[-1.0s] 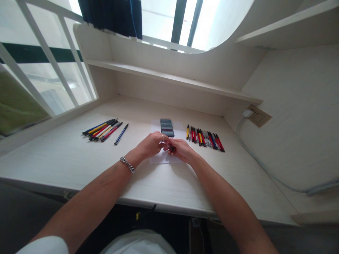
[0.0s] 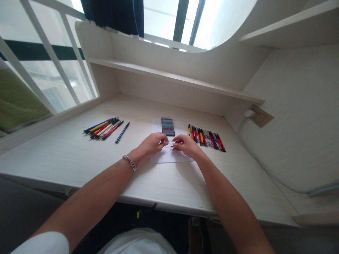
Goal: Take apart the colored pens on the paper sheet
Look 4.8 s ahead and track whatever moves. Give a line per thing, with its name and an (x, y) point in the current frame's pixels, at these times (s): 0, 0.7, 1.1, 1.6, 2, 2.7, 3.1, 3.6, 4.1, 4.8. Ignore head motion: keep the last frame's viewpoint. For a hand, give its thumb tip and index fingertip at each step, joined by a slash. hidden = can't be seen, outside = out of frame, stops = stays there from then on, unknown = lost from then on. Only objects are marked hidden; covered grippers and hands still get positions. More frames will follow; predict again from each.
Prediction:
black pen tip section: hidden (173, 142) (173, 144) (173, 145) (174, 146) (174, 145) (175, 143) (177, 141) (178, 138) hidden
right hand: (171, 146)/(171, 142) (173, 145)/(171, 142) (169, 140)/(168, 140) (170, 144)/(168, 143) (177, 148)/(175, 148) (180, 150)/(179, 148) (174, 142)/(174, 141) (176, 147)/(175, 147) (178, 139)/(175, 139) (170, 141)/(168, 140)

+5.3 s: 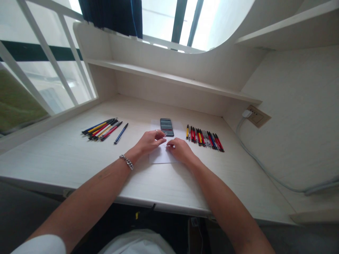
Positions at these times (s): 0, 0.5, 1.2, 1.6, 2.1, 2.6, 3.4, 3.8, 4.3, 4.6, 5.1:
black pen tip section: hidden hidden hidden hidden hidden (169, 143) (169, 143) (168, 143) (177, 134) (174, 136) hidden
right hand: (169, 147)/(166, 147) (172, 142)/(172, 144) (176, 137)/(174, 138) (175, 143)/(173, 143) (174, 143)/(172, 143) (174, 138)/(173, 137) (173, 140)/(170, 140) (172, 142)/(168, 143) (178, 134)/(174, 134) (175, 135)/(171, 136) (170, 137)/(168, 137)

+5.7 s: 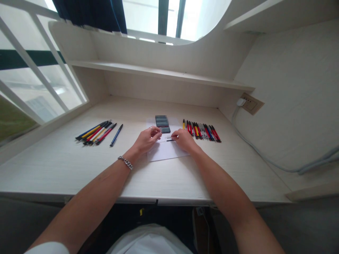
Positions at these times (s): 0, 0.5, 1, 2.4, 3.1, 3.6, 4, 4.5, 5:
black ink refill: (171, 140) (171, 140) (169, 132) (166, 138) (165, 130) (166, 131) stops
left hand: (162, 134)/(161, 133) (162, 134)/(161, 133) (161, 134)/(161, 132) (163, 140)/(165, 139) (161, 136)/(162, 135) stops
right hand: (174, 137)/(171, 138) (176, 139)/(174, 140) (177, 132)/(175, 134) (171, 136)/(168, 135) (172, 137)/(169, 138) (173, 136)/(171, 138) (179, 129)/(176, 129) (179, 130)/(175, 131) (174, 135)/(170, 129)

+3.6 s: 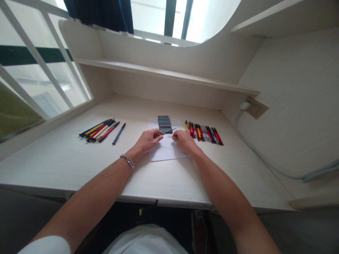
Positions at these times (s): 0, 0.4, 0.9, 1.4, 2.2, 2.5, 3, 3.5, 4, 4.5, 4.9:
gray pen barrel: (173, 138) (173, 138) (173, 138) (173, 138) (184, 130) (186, 130) (174, 135) (169, 137) stops
right hand: (175, 137)/(173, 139) (182, 130)/(179, 130) (181, 131)/(178, 131) (176, 136)/(173, 129) (183, 130)/(181, 129) (185, 130)/(182, 129) (176, 135)/(172, 135) (171, 137)/(170, 140) (177, 135)/(176, 137) (176, 136)/(176, 140) (175, 136)/(176, 141)

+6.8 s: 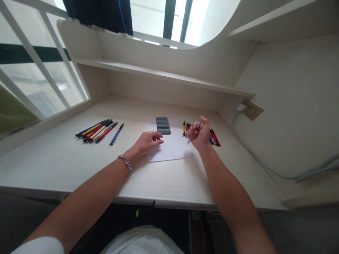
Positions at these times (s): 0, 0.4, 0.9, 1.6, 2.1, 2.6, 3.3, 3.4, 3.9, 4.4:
gray pen barrel: (194, 132) (197, 130) (186, 132) (170, 137) (163, 140) (165, 138) (166, 136) (164, 135) (159, 134) (161, 135)
left hand: (163, 141)/(163, 139) (163, 141)/(163, 140) (167, 146)/(168, 143) (149, 149)/(156, 137) (148, 149)/(156, 140) stops
right hand: (208, 112)/(197, 128) (208, 111)/(197, 128) (199, 113)/(187, 130) (162, 136)/(165, 137) (154, 142)/(155, 143) (156, 139)/(156, 141) (155, 137)/(156, 139) (152, 141)/(154, 140) (153, 142)/(152, 143) (152, 141)/(152, 142)

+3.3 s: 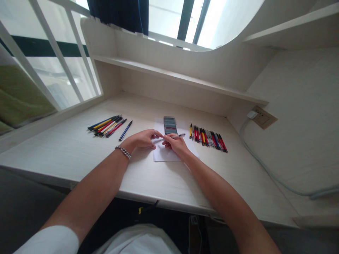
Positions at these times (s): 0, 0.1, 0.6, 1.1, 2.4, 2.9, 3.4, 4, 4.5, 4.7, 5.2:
gray pen barrel: (174, 137) (172, 135) (167, 134) (169, 135) (173, 133) (172, 134) (216, 125) (229, 146) (227, 144) stops
left hand: (155, 147)/(163, 138) (155, 147)/(163, 140) (154, 147)/(163, 141) (154, 147)/(163, 141) (162, 134)/(162, 135) (162, 132)/(161, 131) (162, 139)/(163, 137) (163, 141)/(163, 139) (162, 139)/(164, 138) (159, 138)/(163, 138) (156, 137)/(161, 136)
right hand: (163, 137)/(162, 138) (159, 140)/(161, 139) (160, 141)/(159, 142) (159, 141)/(159, 141) (182, 122)/(179, 130) (177, 134)/(174, 137) (219, 131)/(217, 131) (228, 146)/(228, 145) (220, 136)/(217, 136) (184, 131)/(182, 131) (173, 123)/(173, 124)

